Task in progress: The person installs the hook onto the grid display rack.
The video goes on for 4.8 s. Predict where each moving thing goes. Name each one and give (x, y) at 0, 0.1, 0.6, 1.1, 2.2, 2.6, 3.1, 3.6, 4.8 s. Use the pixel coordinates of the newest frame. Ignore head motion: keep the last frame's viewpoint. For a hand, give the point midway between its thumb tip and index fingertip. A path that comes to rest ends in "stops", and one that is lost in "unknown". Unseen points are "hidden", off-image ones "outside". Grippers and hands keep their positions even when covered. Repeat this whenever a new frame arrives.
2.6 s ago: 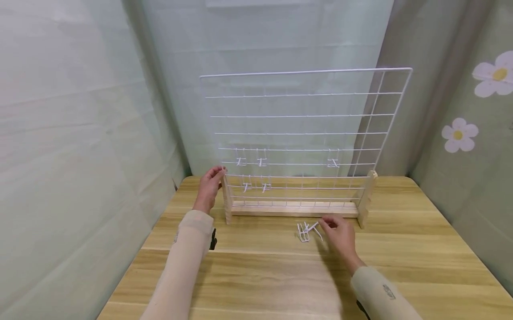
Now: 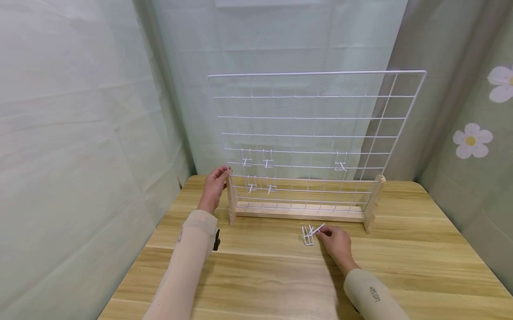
white wire display hook: (317, 230) (317, 230) (317, 231) (318, 230) (327, 222) (333, 220) (341, 214) (351, 213) (370, 181)
right hand: (310, 235) (310, 234) (311, 233) (313, 232) (320, 226) (326, 222) (334, 217) (343, 216) (363, 183)

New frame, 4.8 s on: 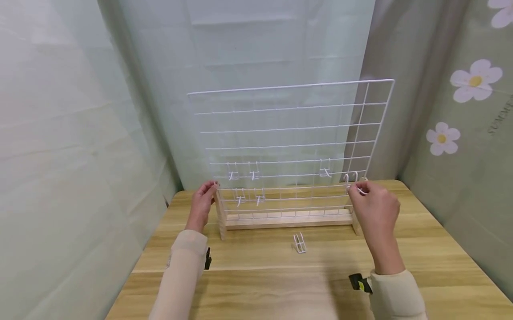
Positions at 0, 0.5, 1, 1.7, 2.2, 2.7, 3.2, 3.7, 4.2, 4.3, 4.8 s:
white wire display hook: (353, 184) (352, 172) (348, 169) (347, 163) (344, 166) stops
right hand: (347, 187) (347, 177) (342, 173) (341, 164) (338, 168) (338, 169) (338, 173) (338, 180) (332, 186) (330, 187) (320, 192)

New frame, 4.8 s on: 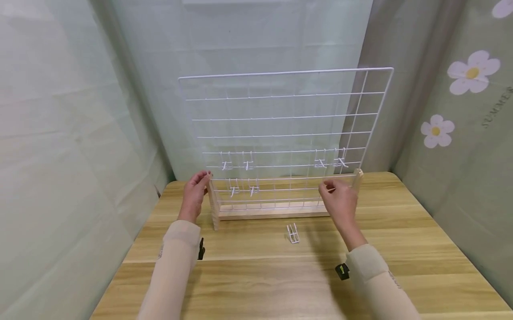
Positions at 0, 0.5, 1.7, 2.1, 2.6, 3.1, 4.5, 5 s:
right hand: (315, 184) (302, 202) (290, 228) (287, 232) (286, 233) (287, 230) (288, 230) (288, 234)

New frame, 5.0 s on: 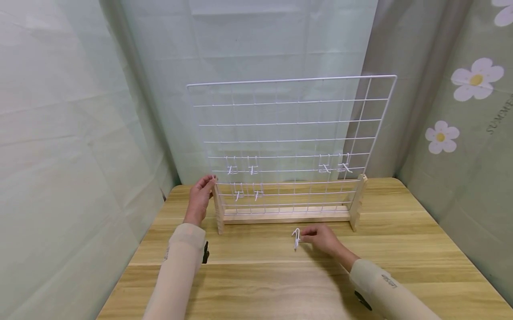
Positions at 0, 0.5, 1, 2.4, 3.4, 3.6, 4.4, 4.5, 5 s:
white wire display hook: (297, 239) (297, 239) (297, 239) (301, 229) (322, 219) (330, 213) (341, 196) (342, 195) (340, 189)
right hand: (292, 239) (290, 241) (289, 241) (295, 232) (315, 219) (322, 215) (333, 196) (333, 195) (332, 189)

